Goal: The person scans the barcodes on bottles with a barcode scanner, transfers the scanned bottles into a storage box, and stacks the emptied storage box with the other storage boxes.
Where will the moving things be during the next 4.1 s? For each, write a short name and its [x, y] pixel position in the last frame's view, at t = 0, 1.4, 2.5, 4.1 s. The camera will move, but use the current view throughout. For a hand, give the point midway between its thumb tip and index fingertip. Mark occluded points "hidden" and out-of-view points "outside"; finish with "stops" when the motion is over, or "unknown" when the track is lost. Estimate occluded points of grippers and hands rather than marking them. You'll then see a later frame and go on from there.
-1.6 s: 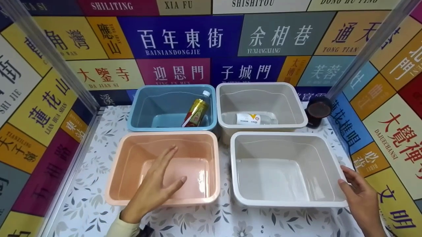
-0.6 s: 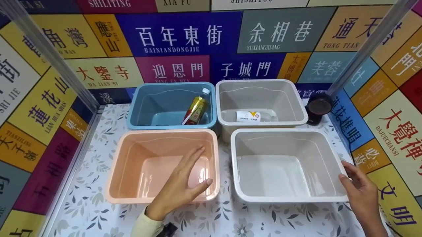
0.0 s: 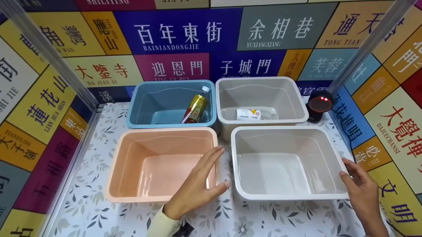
white plastic storage box: [288, 163] [288, 163] [290, 162] [318, 163]
left hand: [231, 162] [258, 172] [251, 170] [269, 165]
right hand: [345, 161] [346, 161] [346, 163] [395, 172]

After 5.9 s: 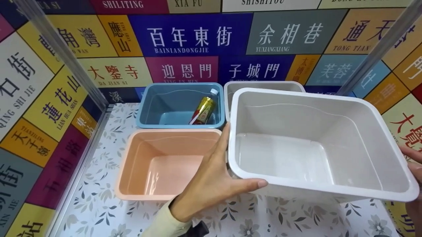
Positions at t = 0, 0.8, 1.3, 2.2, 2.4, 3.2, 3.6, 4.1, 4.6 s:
white plastic storage box: [313, 145] [279, 138] [258, 136] [226, 135] [220, 136] [202, 137] [193, 138] [180, 139] [172, 140]
left hand: [254, 143] [217, 140] [195, 140] [166, 142] [161, 143] [145, 145] [135, 147] [122, 150] [113, 151]
right hand: [402, 152] [367, 136] [343, 134] [308, 133] [302, 132] [281, 133] [270, 134] [258, 134] [250, 135]

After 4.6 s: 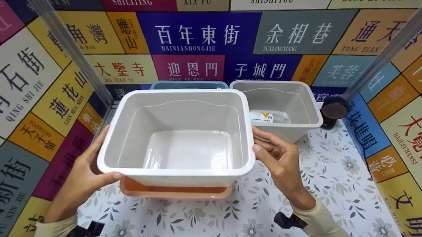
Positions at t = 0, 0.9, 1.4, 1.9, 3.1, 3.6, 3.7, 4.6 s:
white plastic storage box: [179, 137] [173, 145] [174, 149] [175, 151] [176, 158] stops
left hand: [120, 147] [120, 154] [124, 159] [126, 160] [131, 166] [132, 167] [132, 168] [128, 148]
right hand: [257, 134] [244, 147] [241, 153] [239, 154] [237, 161] [237, 162] [237, 162] [252, 158]

